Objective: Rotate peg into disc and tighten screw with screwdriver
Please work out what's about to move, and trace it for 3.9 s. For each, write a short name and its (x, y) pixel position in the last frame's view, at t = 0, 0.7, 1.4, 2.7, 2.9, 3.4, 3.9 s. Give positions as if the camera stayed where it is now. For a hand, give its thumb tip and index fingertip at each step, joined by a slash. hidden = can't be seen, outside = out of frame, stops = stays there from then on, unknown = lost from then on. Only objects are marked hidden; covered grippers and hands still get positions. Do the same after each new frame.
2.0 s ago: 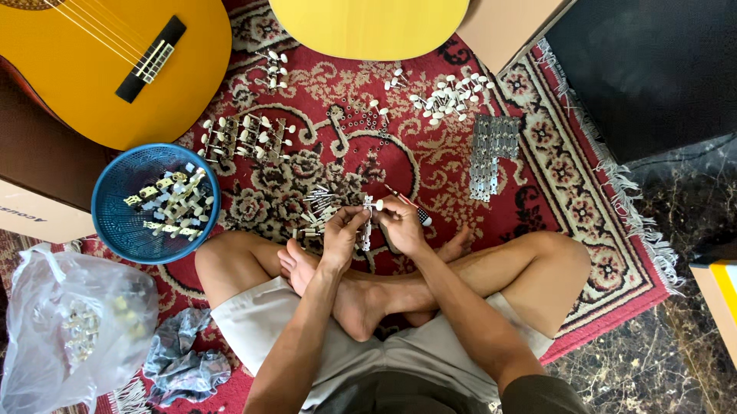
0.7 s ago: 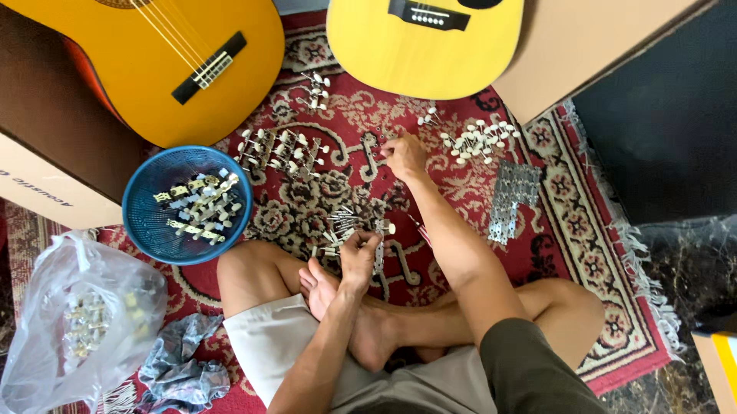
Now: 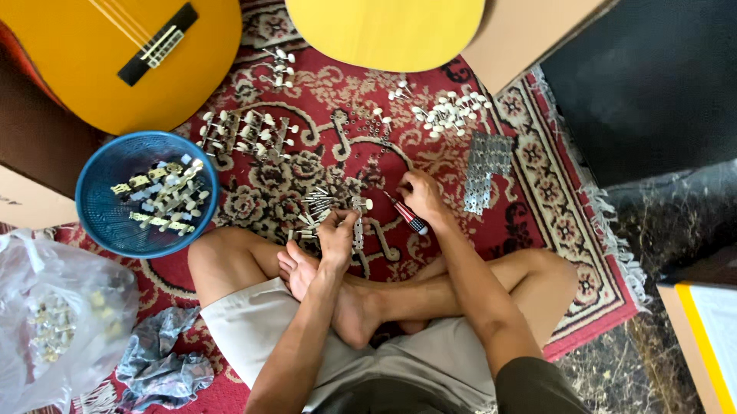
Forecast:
small metal gear disc: hidden (385, 213) (371, 209) stops
right hand: (400, 191)/(402, 184) (388, 214)/(388, 207) (368, 215)/(372, 209) (408, 198)/(411, 197) (414, 180)/(415, 175) (406, 193)/(408, 190) (380, 215)/(380, 213)

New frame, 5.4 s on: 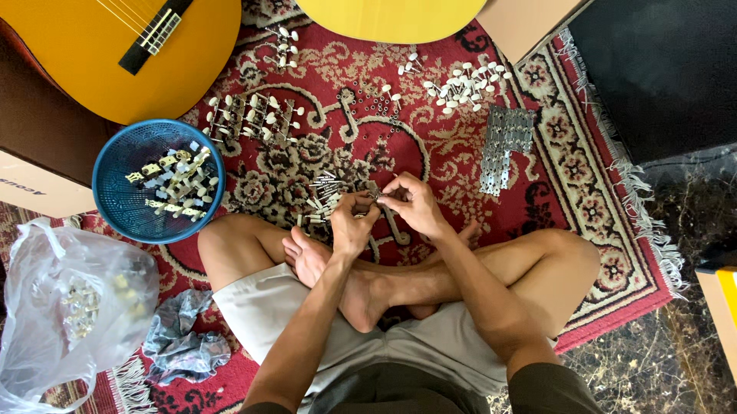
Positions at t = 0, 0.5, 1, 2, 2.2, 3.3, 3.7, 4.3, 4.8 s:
right hand: (383, 199)/(384, 190) (383, 200)/(383, 188) (380, 200)/(384, 189) (378, 201)/(380, 186) (379, 200)/(380, 188) (380, 198)/(384, 185) (379, 197)/(383, 185) (408, 173)/(416, 168) (429, 199)/(434, 184)

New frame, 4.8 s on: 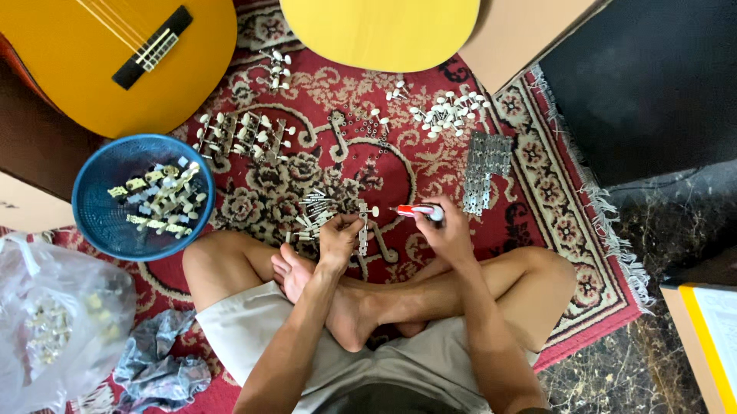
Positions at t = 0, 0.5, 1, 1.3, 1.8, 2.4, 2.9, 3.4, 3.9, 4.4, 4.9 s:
stars-and-stripes screwdriver: (415, 212) (385, 229) (384, 229) (384, 228) (385, 229) (386, 230) (391, 233) (391, 236) (401, 231) stops
left hand: (371, 218)/(369, 216) (367, 221)/(364, 217) (367, 221)/(365, 217) (367, 221)/(364, 218) (366, 221)/(365, 218) (360, 222)/(357, 219) stops
right hand: (416, 218)/(421, 204) (396, 239)/(399, 228) (393, 238)/(399, 227) (393, 238)/(399, 227) (395, 239)/(400, 227) (394, 236)/(394, 224) (391, 239)/(396, 230) (387, 246)/(395, 229) (387, 239)/(395, 230) stops

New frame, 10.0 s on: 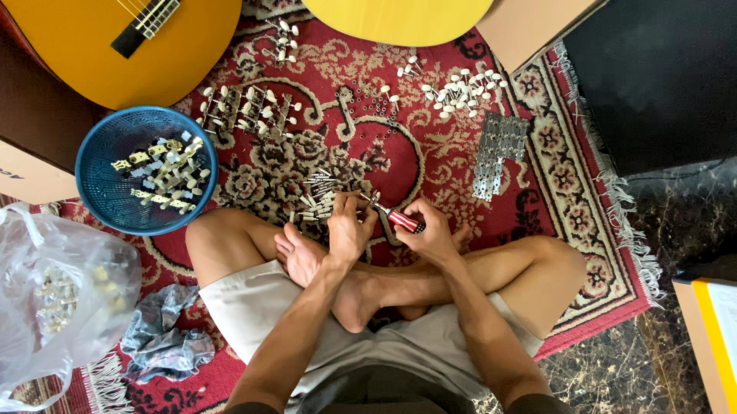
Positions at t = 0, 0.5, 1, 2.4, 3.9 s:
left hand: (367, 210)/(365, 208) (368, 209)/(365, 208) (368, 210)/(366, 208) (369, 208)/(365, 205) (367, 196)/(370, 188)

